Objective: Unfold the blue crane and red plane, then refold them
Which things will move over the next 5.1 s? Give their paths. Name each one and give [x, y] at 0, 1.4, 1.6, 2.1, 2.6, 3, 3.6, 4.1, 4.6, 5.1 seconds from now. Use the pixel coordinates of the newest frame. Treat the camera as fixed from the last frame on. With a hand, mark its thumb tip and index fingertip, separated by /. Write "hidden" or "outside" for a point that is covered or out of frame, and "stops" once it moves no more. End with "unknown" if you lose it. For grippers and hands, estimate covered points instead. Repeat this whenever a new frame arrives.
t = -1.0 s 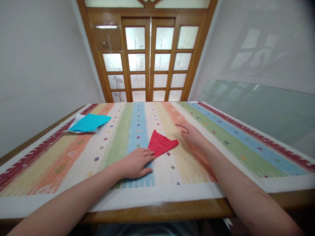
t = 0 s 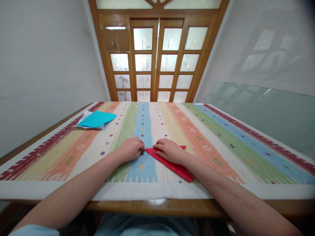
red paper plane: [171, 164] [161, 151] [164, 150] [165, 151] [168, 151] [171, 150] [165, 152] [179, 166] [161, 182] [162, 183]
left hand: [141, 150]/[144, 152] [145, 150]/[148, 152] [145, 151]/[149, 154] [143, 151]/[143, 154] [144, 149]/[143, 150] [148, 150]/[147, 150] [148, 151]/[148, 150] [146, 142]/[145, 143] [153, 147]/[148, 156] [151, 143]/[146, 154]
right hand: [156, 152]/[154, 150] [162, 153]/[155, 151] [156, 156]/[152, 148] [154, 152]/[150, 146] [155, 152]/[150, 148] [155, 150]/[151, 151] [156, 153]/[153, 152] [160, 154]/[158, 153] [149, 156]/[151, 161] [147, 161]/[148, 167]

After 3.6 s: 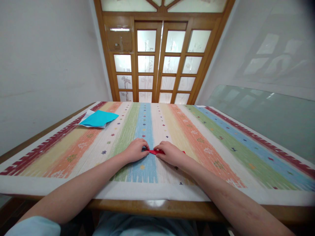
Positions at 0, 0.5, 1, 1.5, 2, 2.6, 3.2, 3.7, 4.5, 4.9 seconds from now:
red paper plane: [166, 153] [180, 168] [162, 183] [162, 184] [157, 156] [161, 133] [159, 138] stops
left hand: [149, 152]/[149, 151] [148, 142]/[147, 143] [154, 147]/[149, 157] [153, 144]/[148, 154] [140, 131]/[137, 142] [137, 130]/[138, 139] [141, 132]/[143, 137] [149, 150]/[148, 152] [150, 149]/[149, 153] [149, 147]/[149, 151]
right hand: [157, 154]/[154, 153] [161, 155]/[159, 154] [151, 156]/[152, 162] [148, 162]/[149, 167] [159, 166]/[159, 163] [170, 134]/[169, 133] [171, 133]/[168, 133] [168, 135]/[167, 135] stops

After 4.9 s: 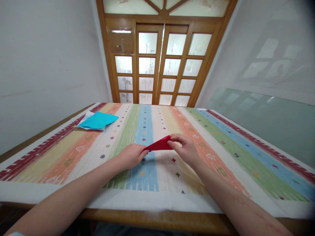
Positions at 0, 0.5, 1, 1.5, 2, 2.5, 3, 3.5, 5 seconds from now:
red paper plane: [160, 144] [163, 150] [164, 154] [163, 154] [163, 155] [163, 153] [158, 138] [159, 144] [174, 165]
left hand: [150, 152]/[149, 156] [151, 156]/[149, 161] [152, 160]/[149, 168] [152, 160]/[149, 168] [153, 161]/[149, 170] [153, 158]/[149, 168] [157, 152]/[153, 159] [158, 157]/[156, 163] [150, 159]/[141, 164]
right hand: [170, 141]/[169, 141] [171, 139]/[169, 142] [168, 144]/[167, 138] [165, 146]/[168, 149] [167, 144]/[168, 144] [173, 134]/[169, 137] [157, 152]/[152, 148] [167, 138]/[163, 145] [168, 157]/[173, 163]

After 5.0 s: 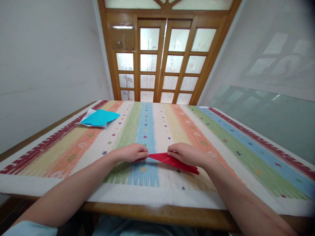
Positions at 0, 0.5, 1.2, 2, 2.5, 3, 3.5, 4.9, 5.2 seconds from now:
red paper plane: [175, 162] [174, 161] [175, 161] [175, 160] [176, 161] [173, 162] [166, 159] [168, 157] [165, 157]
left hand: [151, 155]/[142, 161] [144, 154]/[141, 159] [150, 152]/[146, 157] [148, 153]/[145, 155] [151, 155]/[151, 150] [154, 159]/[154, 161] [153, 158]/[152, 160] stops
right hand: [169, 154]/[174, 160] [169, 153]/[174, 159] [169, 152]/[174, 158] [170, 151]/[175, 158] [169, 152]/[173, 158] [166, 151]/[164, 153] [170, 162]/[169, 163] [174, 156]/[170, 158] [166, 158]/[164, 159]

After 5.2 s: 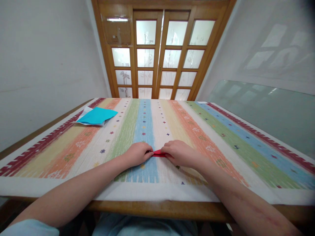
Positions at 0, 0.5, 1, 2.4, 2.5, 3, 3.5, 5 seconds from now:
red paper plane: [164, 153] [164, 154] [163, 153] [171, 164] [171, 163] [165, 156] [166, 157] [171, 152]
left hand: [153, 154]/[152, 156] [152, 152]/[151, 156] [151, 152]/[152, 155] [151, 153]/[151, 153] [151, 153]/[151, 154] [150, 154]/[151, 154] [151, 158]/[151, 159] [149, 159]/[158, 163]
right hand: [165, 154]/[163, 155] [165, 150]/[167, 152] [161, 148]/[165, 149] [160, 156]/[163, 156] [161, 156]/[163, 155] [162, 153]/[162, 154] [161, 155]/[163, 157] [162, 154]/[164, 156]

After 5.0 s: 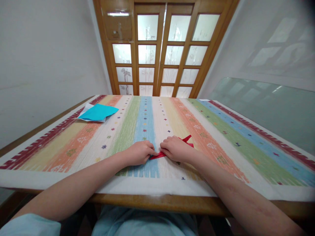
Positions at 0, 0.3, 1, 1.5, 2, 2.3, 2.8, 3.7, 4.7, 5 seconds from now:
red paper plane: [172, 148] [172, 148] [172, 148] [172, 147] [172, 147] [172, 147] [172, 147] [164, 151] [164, 170] [164, 168]
left hand: [150, 155]/[159, 158] [148, 155]/[158, 160] [154, 160]/[156, 161] [153, 159]/[154, 162] [153, 159]/[152, 162] [148, 159]/[146, 164] [153, 160]/[153, 156] [152, 150]/[152, 152] [151, 132]/[152, 137] [155, 135]/[153, 143]
right hand: [162, 150]/[165, 152] [162, 150]/[165, 152] [162, 151]/[165, 153] [159, 150]/[164, 152] [159, 150]/[163, 152] [159, 150]/[163, 152] [159, 150]/[163, 152] [161, 152]/[166, 154] [155, 146]/[158, 148] [155, 145]/[158, 148]

